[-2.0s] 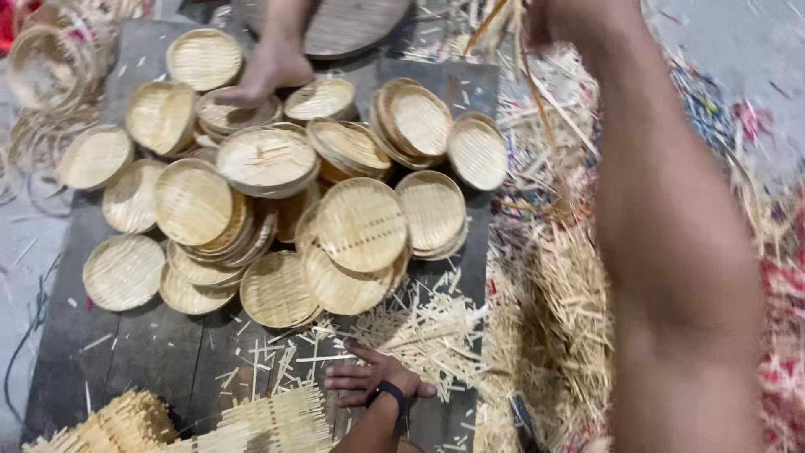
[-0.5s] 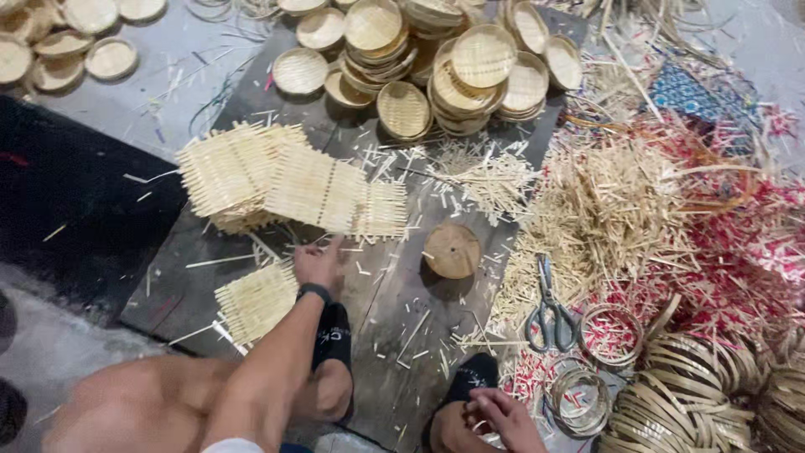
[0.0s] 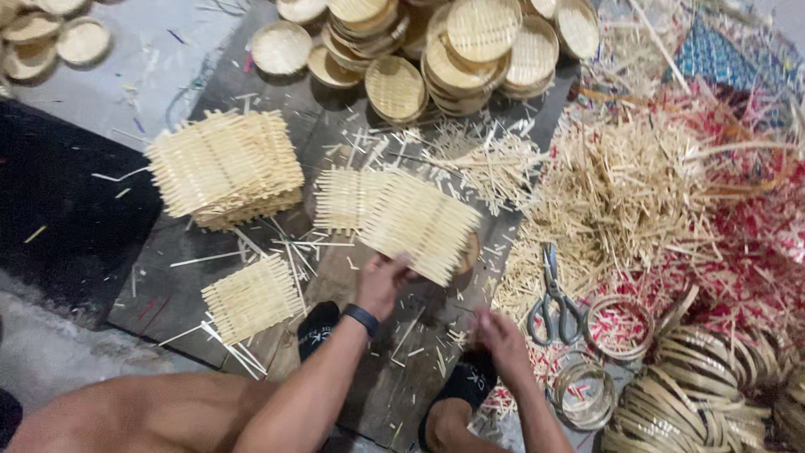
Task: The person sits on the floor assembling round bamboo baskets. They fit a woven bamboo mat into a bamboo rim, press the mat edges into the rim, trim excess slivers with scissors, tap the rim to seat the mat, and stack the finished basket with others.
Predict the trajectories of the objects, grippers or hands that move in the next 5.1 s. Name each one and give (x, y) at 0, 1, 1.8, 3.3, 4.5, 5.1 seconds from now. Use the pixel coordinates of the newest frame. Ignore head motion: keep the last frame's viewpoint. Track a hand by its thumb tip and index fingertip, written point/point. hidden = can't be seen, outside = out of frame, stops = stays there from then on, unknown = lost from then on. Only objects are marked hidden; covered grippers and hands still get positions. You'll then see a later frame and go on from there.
woven bamboo mat: (419, 226) (434, 281) stops
left hand: (406, 253)/(406, 248) (406, 280)/(398, 280) (426, 301)/(469, 279) (429, 295)/(472, 271) (411, 316)/(405, 311) (408, 316)/(406, 315)
right hand: (485, 323)/(479, 314) (460, 291)/(467, 286) (450, 326)/(463, 319) (450, 319)/(471, 308) (452, 302)/(459, 302) (432, 255)/(434, 248)

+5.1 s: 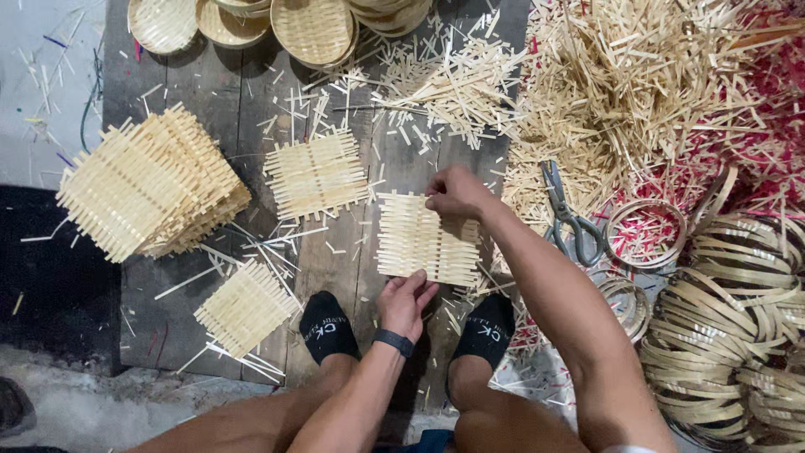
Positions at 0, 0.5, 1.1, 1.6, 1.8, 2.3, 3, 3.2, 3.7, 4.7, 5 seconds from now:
bamboo rim hoop: (713, 199) (713, 199) (705, 211) (553, 312) (528, 361) (432, 344) (439, 238) (432, 251) (430, 241) (426, 232) (429, 234)
left hand: (419, 274)/(417, 272) (409, 282)/(404, 282) (450, 332)/(448, 328) (540, 295)/(551, 272) (488, 285)/(486, 294) (383, 218)/(404, 282) (377, 198)/(390, 212) (401, 196)/(397, 219) (394, 200)/(399, 212) (396, 222)/(387, 214) (397, 223)/(390, 217)
right hand: (426, 204)/(428, 194) (421, 212)/(424, 199) (680, 242)/(699, 228) (570, 303)/(570, 279) (530, 311)/(538, 295) (403, 301)/(414, 287) (503, 204)/(474, 218) (486, 209)/(479, 236) (466, 229)/(462, 230) (460, 227)/(466, 221) (463, 227)/(469, 221)

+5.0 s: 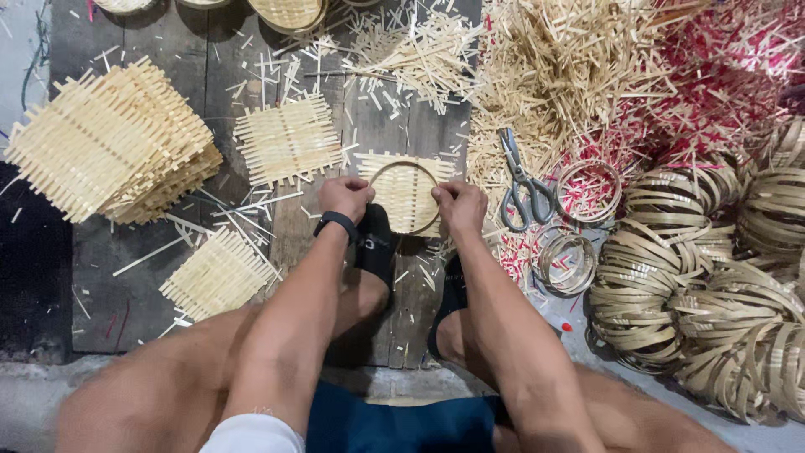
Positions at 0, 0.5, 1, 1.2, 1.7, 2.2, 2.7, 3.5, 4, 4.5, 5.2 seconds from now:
woven bamboo mat: (405, 194) (405, 191) (410, 194) (413, 193) (414, 196) (407, 199) (412, 196) (431, 196) (424, 193) (425, 197) (431, 194)
bamboo rim hoop: (405, 196) (407, 195) (409, 198) (413, 201) (412, 202) (407, 205) (407, 193) (424, 204) (417, 200) (418, 204) (424, 201)
grey metal scissors: (519, 180) (519, 180) (519, 180) (519, 180) (519, 180) (519, 180) (519, 180) (519, 216) (473, 203) (479, 203) (471, 196)
round wooden mold block: hidden hidden hidden hidden hidden hidden (407, 182) (425, 202) stops
left hand: (374, 187)/(367, 182) (375, 187)/(370, 181) (396, 165)/(396, 156) (411, 161)/(413, 158) (413, 159)/(406, 162) (407, 159)/(405, 166) (394, 218)/(401, 210) (436, 229)/(444, 177) (427, 226)/(412, 181) (415, 229)/(430, 187) (442, 221)/(446, 196)
right hand: (436, 188)/(441, 184) (437, 188)/(442, 184) (419, 211)/(418, 224) (397, 227)/(395, 242) (426, 206)/(426, 217) (426, 176)/(433, 191) (572, 207)/(585, 199) (502, 230)/(520, 225) (481, 221)/(496, 213) (492, 215)/(502, 211) (480, 216)/(501, 204)

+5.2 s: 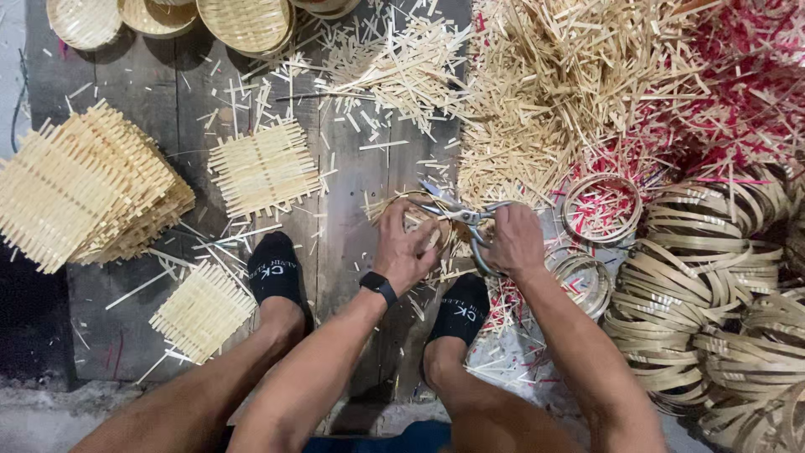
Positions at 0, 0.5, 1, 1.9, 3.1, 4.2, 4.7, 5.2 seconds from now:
woven bamboo mat: (414, 226) (414, 231) (412, 228) (411, 231) (424, 230) (413, 232) (423, 234) (375, 211)
bamboo rim hoop: (414, 226) (414, 231) (412, 228) (411, 231) (424, 228) (413, 232) (423, 234) (375, 211)
grey metal scissors: (468, 218) (464, 221) (473, 221) (467, 219) (510, 191) stops
round wooden mold block: (416, 228) (417, 231) (416, 228) (415, 231) (422, 250) (417, 230) (433, 240) (446, 250)
left hand: (435, 247)/(438, 220) (418, 259)/(431, 234) (415, 248)/(404, 206) (425, 253)/(429, 217) (410, 210)/(410, 202) (399, 243)/(402, 242) (409, 215)/(409, 212) (356, 164)/(357, 164)
right hand: (482, 235)/(505, 222) (489, 230)/(502, 218) (489, 232)/(505, 221) (488, 229)/(499, 218) (445, 227)/(446, 217) (440, 243)/(443, 247) (422, 241)/(438, 233) (463, 242)/(462, 238)

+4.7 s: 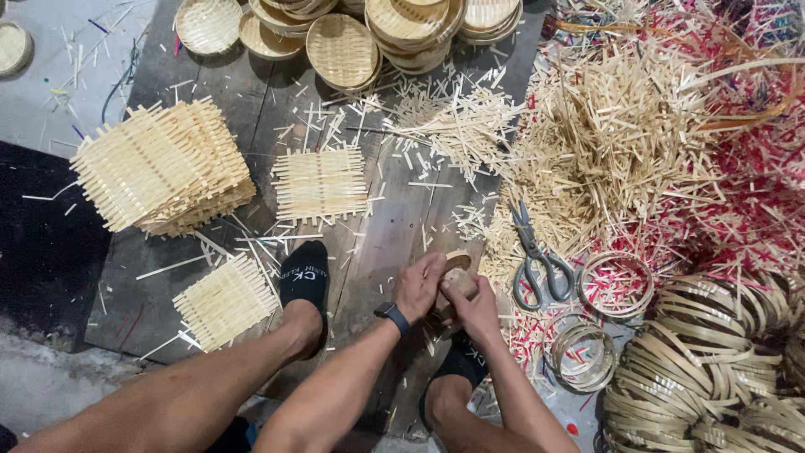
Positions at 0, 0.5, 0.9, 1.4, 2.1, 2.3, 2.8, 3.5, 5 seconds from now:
woven bamboo mat: (449, 279) (406, 249) hidden hidden hidden hidden hidden hidden hidden
woven bamboo mat: (320, 184) (320, 184) (320, 184) (320, 184) (330, 172) (392, 197) (426, 265) (428, 267) (436, 270)
bamboo rim hoop: (449, 279) (406, 249) hidden hidden hidden hidden hidden hidden hidden
round wooden mold block: (457, 287) (469, 298) (464, 294) (437, 279) (431, 260) (429, 260) hidden hidden hidden
left hand: (441, 259)/(439, 256) (401, 203)/(398, 204) (401, 126)/(412, 140) (423, 260)/(411, 245) (327, 211)/(326, 208) (380, 260)/(384, 252) (391, 268)/(386, 251) (399, 281)/(382, 273) (462, 249)/(472, 239)
right hand: (445, 285)/(459, 281) (484, 295)/(483, 290) (473, 294)/(476, 291) (468, 267)/(459, 273) (469, 281)/(461, 278) (500, 271)/(474, 263) (461, 282)/(468, 277) (459, 280)/(470, 278) (516, 355)/(518, 348)

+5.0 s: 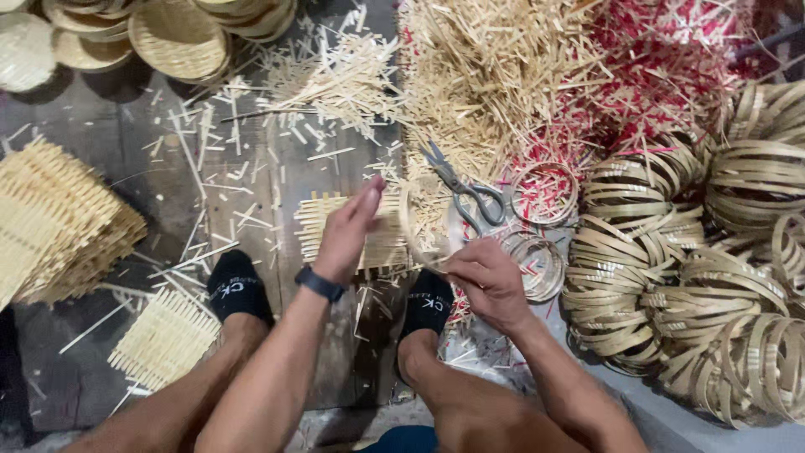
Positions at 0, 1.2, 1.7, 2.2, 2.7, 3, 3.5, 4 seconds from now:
bamboo rim hoop: (430, 229) (386, 247) (393, 269) (367, 225) (360, 224) stops
left hand: (373, 196)/(384, 185) (332, 194)/(360, 211) (363, 207)/(354, 231) (325, 206)/(324, 209) (325, 223)/(319, 216) (326, 220)/(318, 214) stops
right hand: (455, 280)/(453, 274) (417, 200)/(413, 190) (435, 211)/(439, 247) (402, 205)/(405, 204) (393, 212)/(399, 205) (390, 210)/(394, 202) (393, 210)/(398, 202) (387, 212)/(391, 206)

